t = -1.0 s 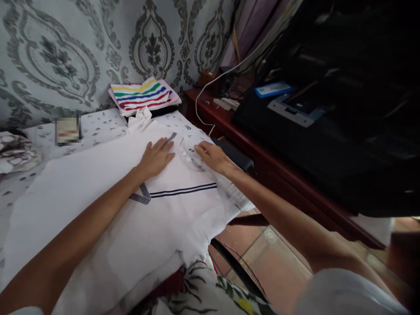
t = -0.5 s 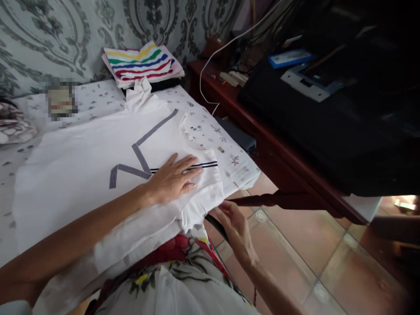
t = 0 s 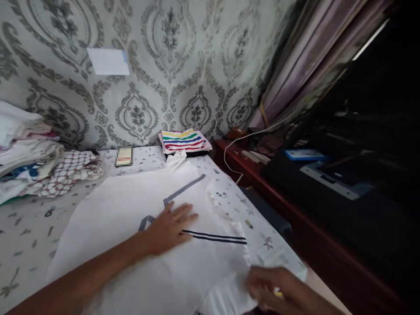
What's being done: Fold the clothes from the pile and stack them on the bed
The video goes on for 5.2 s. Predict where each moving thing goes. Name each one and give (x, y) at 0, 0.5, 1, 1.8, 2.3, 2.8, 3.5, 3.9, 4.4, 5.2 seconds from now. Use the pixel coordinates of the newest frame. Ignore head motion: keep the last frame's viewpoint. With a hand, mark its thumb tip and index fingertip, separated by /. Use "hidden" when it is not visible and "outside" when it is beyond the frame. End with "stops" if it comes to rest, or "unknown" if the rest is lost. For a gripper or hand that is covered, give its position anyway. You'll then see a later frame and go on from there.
white T-shirt with navy stripes: (144, 238) (154, 238) (152, 236) (152, 232) (152, 237) (151, 238) (158, 242) (157, 241) (158, 242) (152, 248)
left hand: (190, 235)/(196, 215) (129, 194)/(130, 183) (120, 179)/(121, 174) (112, 181)/(112, 185) (109, 187)/(110, 191) (109, 190)/(111, 191) (108, 185)/(107, 186) (109, 186)/(105, 185) (104, 204)/(107, 203) (171, 211)/(177, 212)
right hand: (236, 261)/(236, 266) (185, 191)/(180, 182) (180, 150)/(181, 152) (195, 160)/(199, 160) (207, 195)/(204, 196) (197, 168)/(198, 171) unknown

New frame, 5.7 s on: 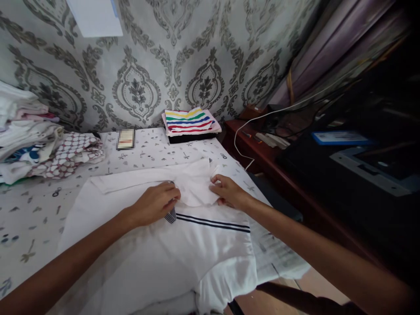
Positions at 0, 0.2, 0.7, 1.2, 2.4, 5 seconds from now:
white T-shirt with navy stripes: (156, 233) (158, 231) (156, 225) (155, 227) (160, 223) (143, 241)
left hand: (174, 198)/(176, 203) (167, 188)/(170, 188) (131, 187)/(129, 171) (127, 185)/(132, 188) (134, 181)/(132, 169) unknown
right hand: (207, 186)/(212, 184) (209, 181)/(208, 174) (213, 161)/(207, 155) (211, 160)/(205, 159) (172, 175)/(169, 164) (240, 275)/(234, 273)

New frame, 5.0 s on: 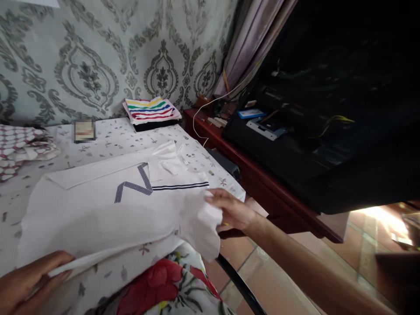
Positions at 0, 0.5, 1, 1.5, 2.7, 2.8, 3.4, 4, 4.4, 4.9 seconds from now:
white T-shirt with navy stripes: (128, 201) (122, 194) (128, 192) (131, 192) (124, 193) (122, 194) (123, 194) (125, 193) (133, 192) (132, 191)
right hand: (203, 198)/(200, 202) (180, 159)/(178, 160) (211, 175)/(208, 176) (212, 188)/(202, 178) (149, 194)/(139, 193) (147, 182)/(137, 176) (146, 168)/(149, 170) (166, 166)/(160, 163) (173, 164)/(175, 164) (177, 159)/(176, 157)

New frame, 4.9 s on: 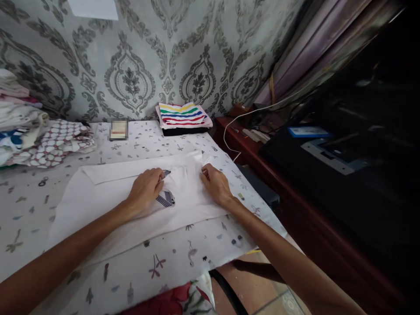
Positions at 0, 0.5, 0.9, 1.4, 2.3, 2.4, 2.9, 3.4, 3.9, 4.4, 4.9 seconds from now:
left hand: (161, 181)/(163, 181) (181, 216)/(181, 194) (140, 233)/(145, 207) (106, 229)/(115, 203) (204, 155)/(206, 153) (207, 159)/(208, 152) (230, 203)/(227, 206) (227, 203)/(227, 203) (217, 171)/(222, 169) (203, 153)/(208, 156) (186, 140)/(186, 137)
right hand: (203, 173)/(202, 171) (182, 192)/(176, 180) (182, 193)/(175, 181) (199, 192)/(192, 180) (231, 207)/(233, 195) (233, 207)/(234, 195) (237, 217)/(233, 210) (237, 207)/(238, 212) (233, 206)/(236, 200) (232, 201)/(236, 207) (218, 197)/(221, 201)

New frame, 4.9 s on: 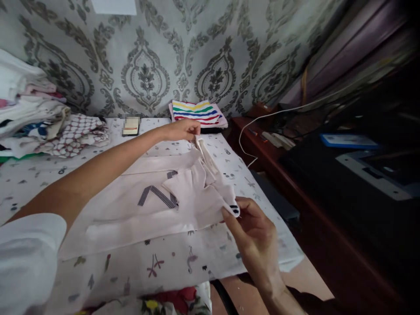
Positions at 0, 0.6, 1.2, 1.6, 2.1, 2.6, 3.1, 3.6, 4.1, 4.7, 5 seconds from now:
white T-shirt with navy stripes: (157, 199) (134, 203) (128, 203) (131, 203) (133, 203) (140, 201) (138, 196) (102, 196) (101, 195) (108, 200) (112, 197)
left hand: (196, 141)/(196, 137) (142, 159)/(143, 157) (143, 158)/(154, 152) (175, 177)/(182, 162) (163, 156)/(163, 155) unknown
right hand: (223, 207)/(226, 211) (157, 232)/(152, 239) (140, 229)/(130, 221) (137, 228)/(133, 207) (179, 217)/(187, 206) (189, 203)/(197, 211) (170, 204)/(177, 201) (86, 237)/(72, 239) (60, 260)/(58, 243) (45, 305)/(44, 267) (84, 249)/(80, 224)

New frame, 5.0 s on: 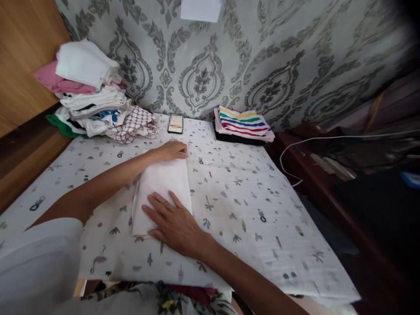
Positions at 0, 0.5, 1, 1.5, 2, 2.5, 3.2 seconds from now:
white T-shirt with navy stripes: (164, 188) (166, 187) (163, 191) (165, 175) (197, 166) (261, 95) (248, 115)
left hand: (187, 156)/(185, 156) (188, 150)/(185, 151) (170, 161)/(169, 159) (151, 153)/(153, 147) (174, 149)/(171, 136) (239, 96)/(234, 82) (220, 122)/(218, 121)
right hand: (148, 230)/(143, 207) (146, 245)/(139, 219) (179, 213)/(188, 213) (192, 180)/(190, 178) (232, 175)/(228, 166) (291, 102)/(292, 97) (243, 120)/(241, 113)

